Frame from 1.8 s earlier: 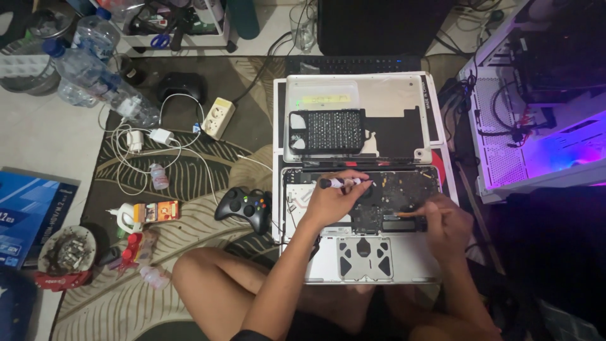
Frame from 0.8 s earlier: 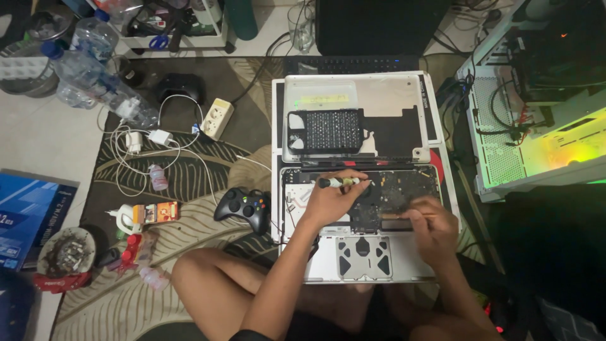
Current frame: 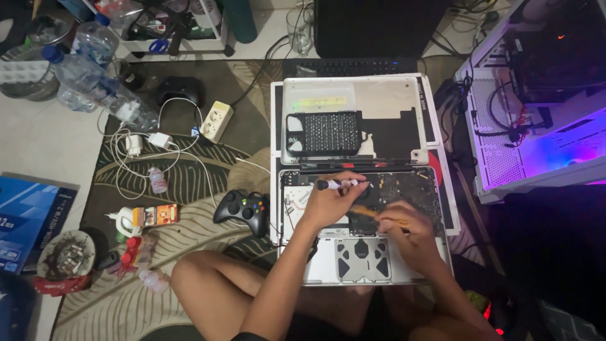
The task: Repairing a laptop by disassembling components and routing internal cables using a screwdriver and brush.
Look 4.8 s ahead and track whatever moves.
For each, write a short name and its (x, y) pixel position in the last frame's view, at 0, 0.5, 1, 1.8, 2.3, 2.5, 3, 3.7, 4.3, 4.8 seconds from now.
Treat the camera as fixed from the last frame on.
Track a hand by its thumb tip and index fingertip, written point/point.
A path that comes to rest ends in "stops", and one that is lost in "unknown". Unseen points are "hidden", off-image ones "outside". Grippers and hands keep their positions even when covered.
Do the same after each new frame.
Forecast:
small wooden-handled brush: (381, 217) (377, 220) (381, 212) (388, 201) (401, 198) (403, 199) (399, 193) (409, 191) (424, 194) (421, 184)
white screwdriver with black cap: (338, 184) (338, 184) (338, 184) (339, 184) (339, 184) (340, 183) (338, 183) (347, 192) (358, 170) (355, 168)
left hand: (364, 187)/(366, 181) (361, 187)/(364, 181) (360, 186)/(365, 181) (363, 189)/(366, 183) (361, 187)/(365, 182) (360, 187)/(366, 182) (362, 189)/(365, 184) (372, 195)/(374, 186) (383, 182)/(381, 178) (377, 182)/(377, 178)
right hand: (385, 220)/(379, 229) (381, 220)/(374, 227) (388, 211)/(379, 214) (390, 202)/(383, 206) (407, 196)/(401, 208) (410, 193)/(403, 206) (406, 191)/(396, 193) (420, 190)/(408, 193) (439, 191)/(426, 199) (431, 180)/(418, 191)

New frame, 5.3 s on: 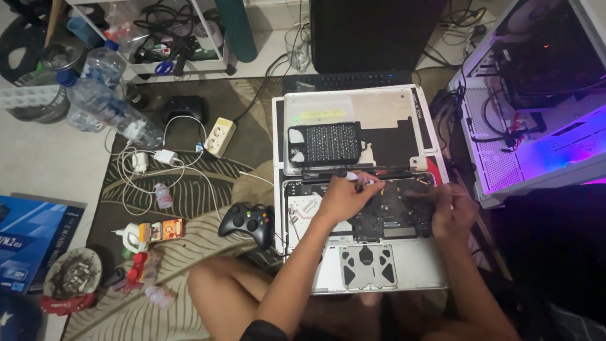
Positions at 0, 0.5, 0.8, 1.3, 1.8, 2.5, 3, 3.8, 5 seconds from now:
small wooden-handled brush: (428, 197) (436, 189) (438, 198) (441, 194) (437, 202) (411, 211) (410, 215) (427, 217) (426, 211)
right hand: (445, 184)/(430, 198) (447, 182)/(437, 193) (455, 186)/(443, 203) (459, 190)/(445, 199) (450, 201)/(442, 207) (417, 204)/(413, 218) (413, 213)/(411, 225) (440, 209)/(430, 220) (435, 210)/(424, 219)

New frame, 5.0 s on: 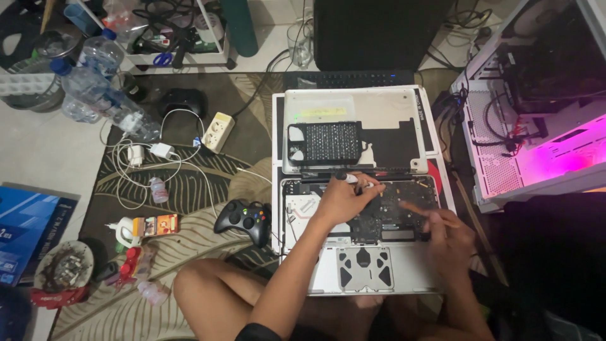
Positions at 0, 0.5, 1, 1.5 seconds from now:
right hand: (435, 214)/(424, 222) (441, 213)/(429, 227) (447, 211)/(434, 224) (442, 215)/(430, 220)

